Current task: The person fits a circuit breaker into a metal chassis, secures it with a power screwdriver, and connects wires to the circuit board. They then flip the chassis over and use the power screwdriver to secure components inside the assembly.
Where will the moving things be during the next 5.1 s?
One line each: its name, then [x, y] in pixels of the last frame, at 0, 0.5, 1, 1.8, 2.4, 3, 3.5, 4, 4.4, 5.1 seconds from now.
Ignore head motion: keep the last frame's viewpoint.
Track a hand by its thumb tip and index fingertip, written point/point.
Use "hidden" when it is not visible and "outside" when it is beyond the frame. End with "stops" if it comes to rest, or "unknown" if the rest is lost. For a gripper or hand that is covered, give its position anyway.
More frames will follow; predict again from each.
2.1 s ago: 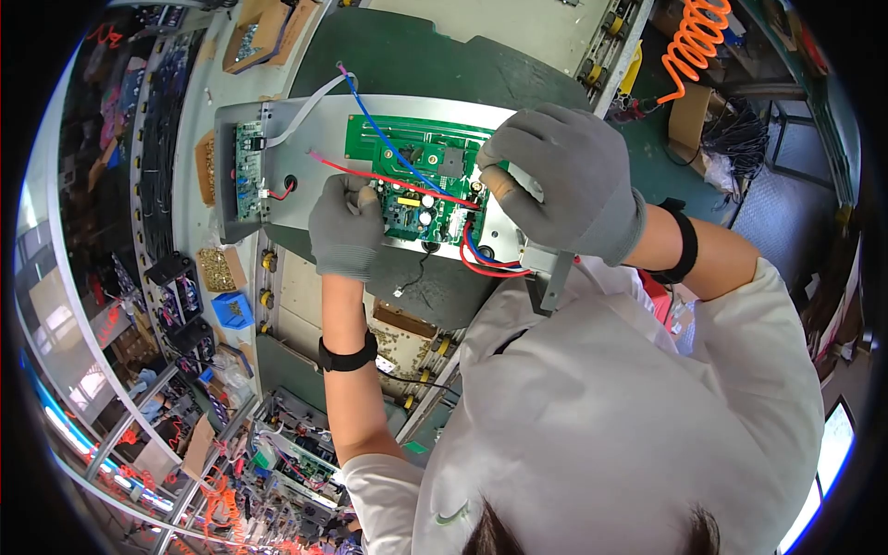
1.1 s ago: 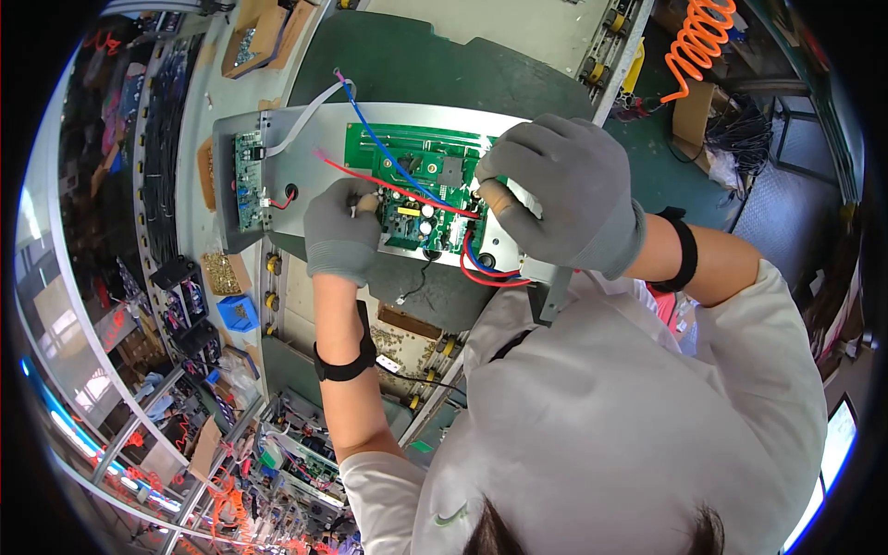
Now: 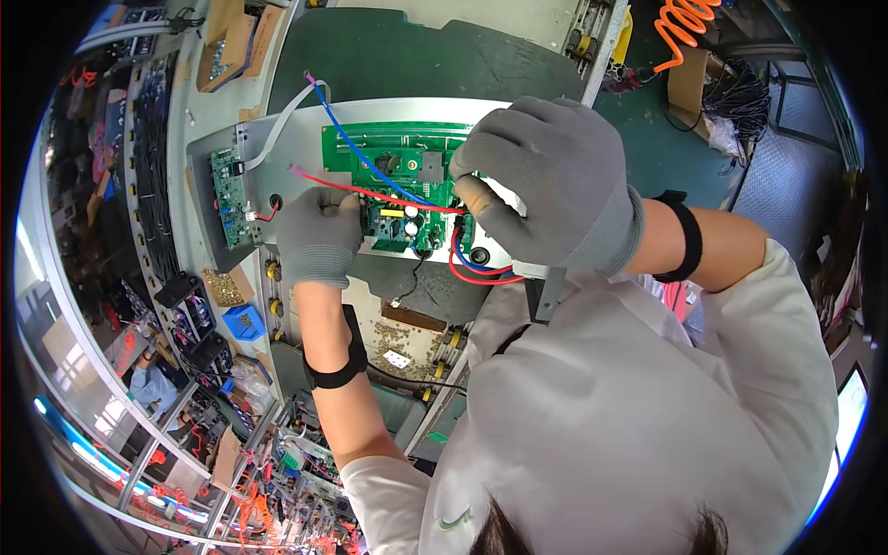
metal chassis with circuit boards: [377, 180] [376, 182] [364, 191] [368, 158] stops
thin black wire with white connector: [411, 286] [411, 286] [411, 286] [387, 263] [416, 265] [398, 265] [394, 254] [391, 250] [390, 246] [384, 252]
thin red wire with white connector: hidden hidden hidden [303, 240] [303, 240] [301, 239] [337, 240] [298, 292] [304, 254] [330, 277]
left hand: [350, 199]/[341, 203] [351, 204]/[348, 194] [376, 285]/[375, 271] [372, 288]/[354, 282] [412, 288]/[397, 276] [318, 243]/[306, 241] [359, 262]/[363, 254] [314, 306]/[312, 294] [328, 260]/[322, 255] [361, 280]/[339, 278]
right hand: [487, 182]/[488, 170] [479, 182]/[487, 174] [469, 192]/[476, 182] [388, 278]/[384, 260] [407, 287]/[400, 276] [390, 287]/[388, 274] [386, 280]/[390, 264] [383, 275]/[386, 252] [384, 271]/[391, 252] [379, 277]/[387, 260]

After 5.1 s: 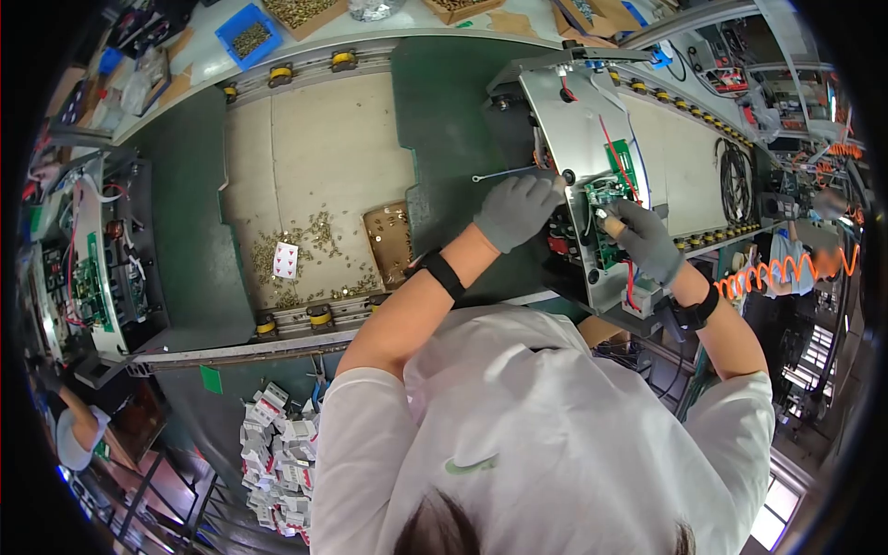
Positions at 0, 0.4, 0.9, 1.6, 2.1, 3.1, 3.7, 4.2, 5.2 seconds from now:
thin red wire with white connector: [547, 166] [538, 177] [546, 167] [545, 166] [556, 177] [583, 203] [592, 206] [583, 204] [587, 183]
left hand: [550, 199]/[564, 181] [554, 199]/[554, 184] [555, 188]/[557, 180] [551, 191]/[556, 174] [555, 191]/[564, 178] [567, 206]/[579, 195] [590, 212]/[594, 198] [589, 214]/[585, 201] [558, 173]/[562, 168]
right hand: [605, 224]/[603, 223] [608, 220]/[601, 224] [607, 220]/[599, 221] [605, 216]/[599, 217] [608, 216]/[602, 219] [607, 217]/[602, 223] [604, 218]/[599, 220] [600, 214]/[598, 214] [605, 197]/[609, 195]

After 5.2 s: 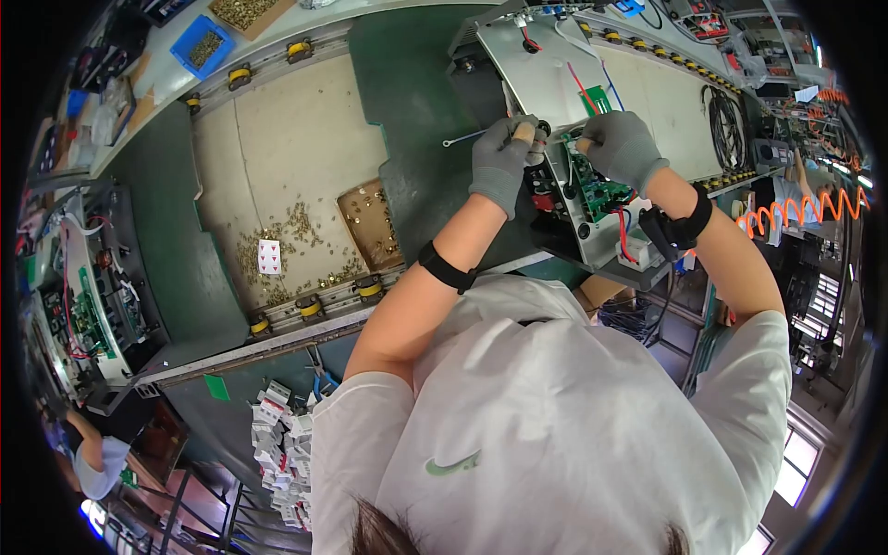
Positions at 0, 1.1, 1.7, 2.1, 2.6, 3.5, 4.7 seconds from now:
left hand: [528, 126]/[533, 121] [524, 152]/[526, 140] [568, 164]/[555, 145] [589, 172]/[573, 167] [564, 157]/[550, 151] [504, 74]/[492, 52] [540, 162]/[531, 146]
right hand: [584, 145]/[589, 143] [575, 188]/[566, 157] [562, 129]/[576, 141] [583, 130]/[578, 128] [595, 130]/[597, 129] [577, 133]/[581, 132] [586, 144]/[581, 136]

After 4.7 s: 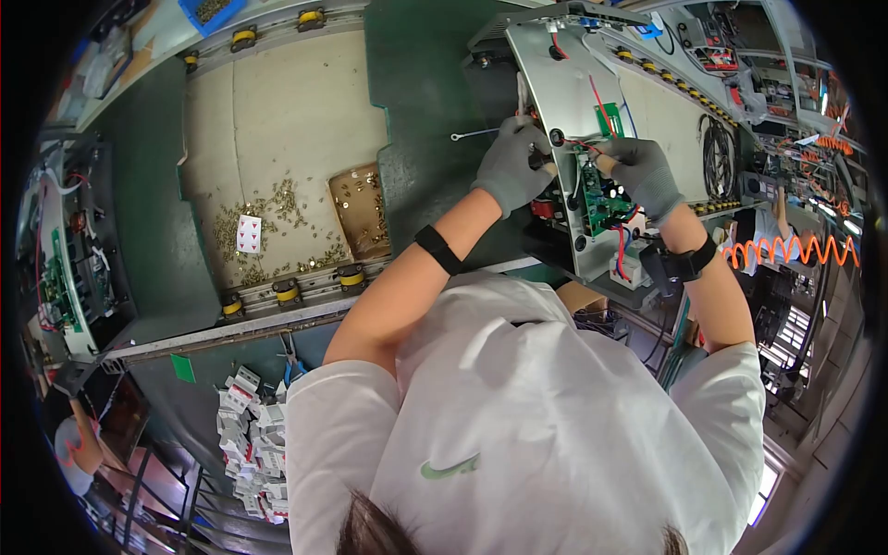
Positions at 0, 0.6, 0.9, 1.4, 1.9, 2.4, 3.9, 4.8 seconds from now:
red and blue wire pair: [608, 108] [608, 108] [608, 108] [608, 108] [608, 108] [608, 108] [606, 103] [651, 221]
left hand: [550, 170]/[542, 153] [570, 175]/[548, 158] [569, 174]/[548, 162] [568, 177]/[545, 165] [565, 177]/[543, 165] [567, 178]/[545, 164] [565, 177]/[546, 159] [595, 248]/[588, 235]
right hand: [598, 159]/[593, 150] [593, 162]/[592, 155] [588, 167]/[590, 163] [593, 162]/[595, 157] [592, 168]/[593, 162] [594, 166]/[598, 163] [604, 153]/[605, 138] [707, 203]/[681, 201]

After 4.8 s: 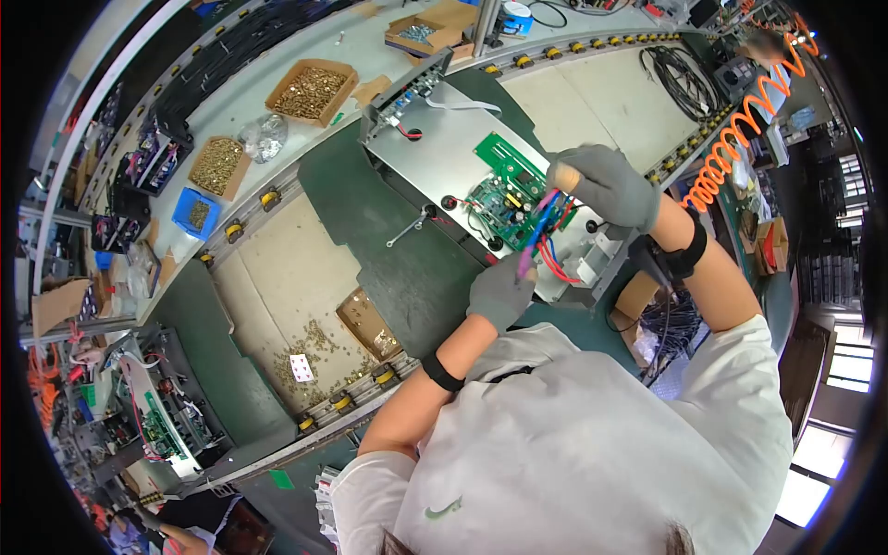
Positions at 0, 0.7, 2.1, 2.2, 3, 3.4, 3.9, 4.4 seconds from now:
red and blue wire pair: [544, 222] [565, 221] [554, 227] [551, 227] [537, 257] [525, 275] [521, 278] [536, 274]
left hand: [532, 271]/[524, 262] [539, 302]/[519, 302] [516, 282]/[519, 275] [516, 281]/[520, 274] [518, 282]/[524, 269] [521, 283]/[525, 266] [507, 280]/[510, 270] [493, 281]/[495, 268]
right hand: [554, 174]/[545, 187] [598, 245]/[586, 239] [608, 241]/[588, 226] [606, 249]/[591, 240] [586, 261]/[570, 257] [579, 263]/[572, 258] [573, 261]/[561, 253] [584, 255]/[570, 238]

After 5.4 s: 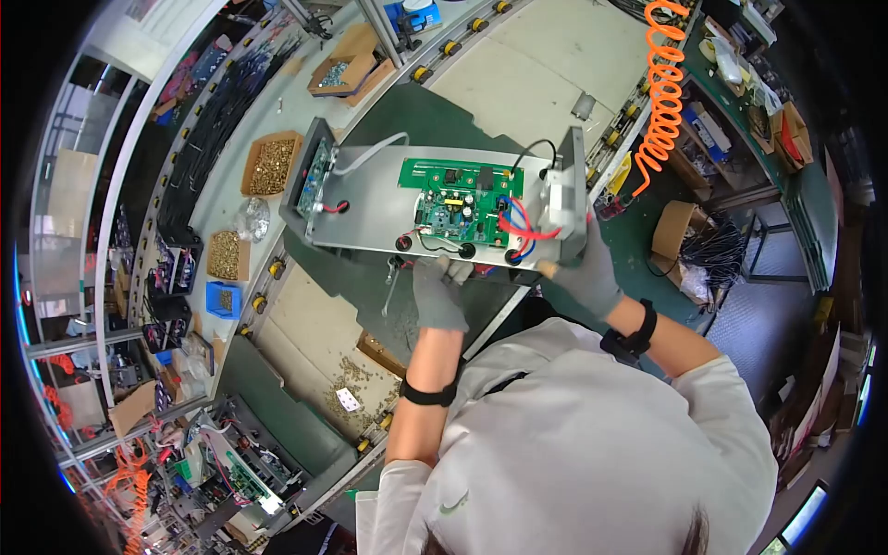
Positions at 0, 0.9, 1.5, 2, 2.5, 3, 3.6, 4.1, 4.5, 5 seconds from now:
metal chassis with circuit boards: [437, 201] [399, 229] [419, 209] [491, 118] [489, 118] [451, 153] [440, 163] stops
green work pallet: [395, 275] [395, 275] [437, 283] [482, 203] [484, 209] [448, 246] stops
power screwdriver with orange coiled hose: [610, 207] [610, 207] [610, 207] [610, 207] [610, 207] [610, 207] [610, 207] [615, 205] [667, 146] [571, 119]
handful of small brass screws: hidden hidden hidden hidden [415, 334] [390, 352] [381, 343] [463, 287] [494, 275] [489, 244]
left hand: [439, 257]/[436, 242] [358, 303]/[331, 289] [394, 354]/[382, 361] [414, 342]/[397, 337] [417, 339]/[413, 330] [388, 352]/[386, 348] [364, 335]/[371, 330] [447, 271]/[454, 263] [488, 253]/[490, 241] [471, 223]/[494, 226]
right hand: [544, 267]/[580, 204] [454, 118]/[463, 124] [528, 165]/[528, 136] [602, 88]/[602, 80] [607, 91]/[608, 82] [569, 114]/[571, 107] [615, 227]/[624, 222] [605, 215]/[613, 203] [664, 158]/[666, 131] [595, 77]/[571, 69]

